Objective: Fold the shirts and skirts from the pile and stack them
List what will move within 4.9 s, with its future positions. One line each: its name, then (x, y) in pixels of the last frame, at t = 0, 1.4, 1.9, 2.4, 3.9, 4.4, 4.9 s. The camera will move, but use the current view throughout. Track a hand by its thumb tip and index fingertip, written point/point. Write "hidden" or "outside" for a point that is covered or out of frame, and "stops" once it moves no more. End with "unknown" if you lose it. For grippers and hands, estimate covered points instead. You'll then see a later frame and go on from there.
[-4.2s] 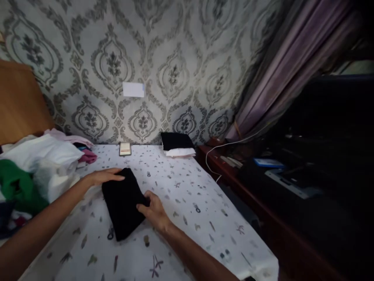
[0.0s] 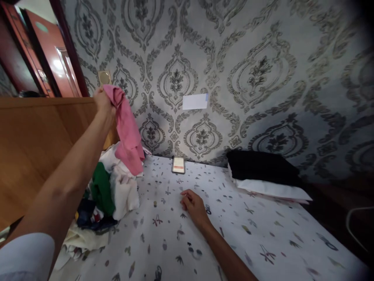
pink T-shirt with smiley cup print: (127, 131) hidden outside (211, 249) (224, 253) (216, 265) outside
right hand: (183, 196)/(181, 195) (236, 220)/(235, 194) (257, 255)/(258, 244) (266, 202)/(260, 199) outside outside unknown

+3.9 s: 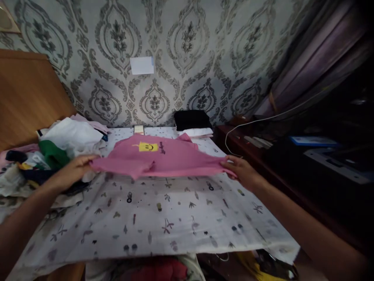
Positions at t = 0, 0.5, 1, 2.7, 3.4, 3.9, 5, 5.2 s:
pink T-shirt with smiley cup print: (161, 156) (162, 170) (165, 181) (167, 187) (164, 182) stops
right hand: (216, 162)/(223, 164) (212, 185)/(220, 187) (229, 211)/(239, 213) (191, 147)/(195, 148) (190, 137)/(190, 137) (192, 138)/(193, 138) (184, 153)/(183, 152) (184, 153)/(183, 153)

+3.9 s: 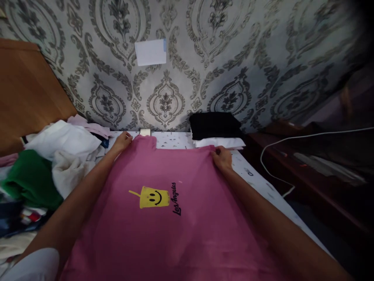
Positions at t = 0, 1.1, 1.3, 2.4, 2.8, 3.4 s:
pink T-shirt with smiley cup print: (172, 209) (171, 215) (172, 217) (170, 217) (170, 221) (172, 216)
left hand: (131, 139)/(132, 139) (112, 154)/(111, 149) (105, 173)/(103, 165) (83, 213)/(88, 188) (81, 210)/(90, 201) (95, 192)/(104, 184)
right hand: (212, 151)/(213, 151) (200, 174)/(198, 171) (200, 174)/(199, 172) (103, 189)/(103, 178) (100, 191)/(101, 180) (103, 189)/(102, 180)

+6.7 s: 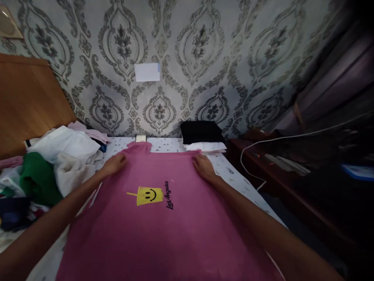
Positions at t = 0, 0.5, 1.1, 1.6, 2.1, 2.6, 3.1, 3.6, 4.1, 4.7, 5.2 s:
pink T-shirt with smiley cup print: (167, 209) (167, 209) (168, 228) (165, 229) (164, 222) (165, 223) (161, 230) (157, 232) (162, 230) (160, 228) (157, 231)
left hand: (128, 161)/(125, 164) (135, 143)/(135, 143) (108, 208)/(107, 206) (104, 207)/(114, 205) unknown
right hand: (194, 159)/(192, 157) (194, 154)/(191, 154) (211, 185)/(207, 183) (211, 185)/(207, 183) (219, 187)/(209, 184) (189, 176)/(189, 168) (147, 213)/(143, 210) (154, 201)/(150, 203) (132, 199)/(132, 184) (142, 214)/(143, 193) outside/(247, 248)

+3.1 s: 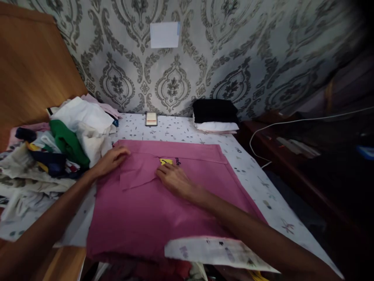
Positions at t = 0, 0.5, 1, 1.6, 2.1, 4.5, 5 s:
pink T-shirt with smiley cup print: (174, 190) (171, 190) (174, 190) (172, 190) (171, 190) (174, 170) (173, 169)
left hand: (127, 156)/(131, 157) (132, 184)/(135, 186) (147, 162)/(147, 152) (134, 153)/(129, 144) (130, 206)/(139, 189) (123, 168)/(116, 170) (121, 170)/(116, 172)
right hand: (162, 177)/(157, 175) (168, 168)/(164, 170) (149, 165)/(148, 154) (157, 177)/(157, 162) (251, 228)/(247, 207) (239, 177)/(237, 167) (231, 169)/(225, 164)

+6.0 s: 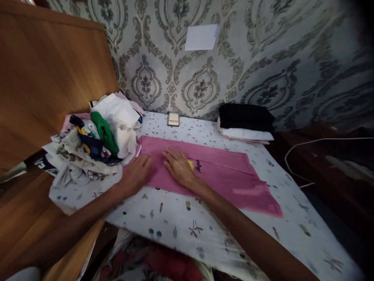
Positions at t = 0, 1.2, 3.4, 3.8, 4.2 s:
left hand: (149, 168)/(152, 162) (132, 145)/(134, 140) (144, 135)/(147, 137) (142, 132)/(143, 134) (159, 142)/(160, 136)
right hand: (166, 161)/(162, 154) (184, 182)/(180, 168) (251, 170)/(253, 174) (252, 171)/(254, 175) (255, 171)/(254, 174)

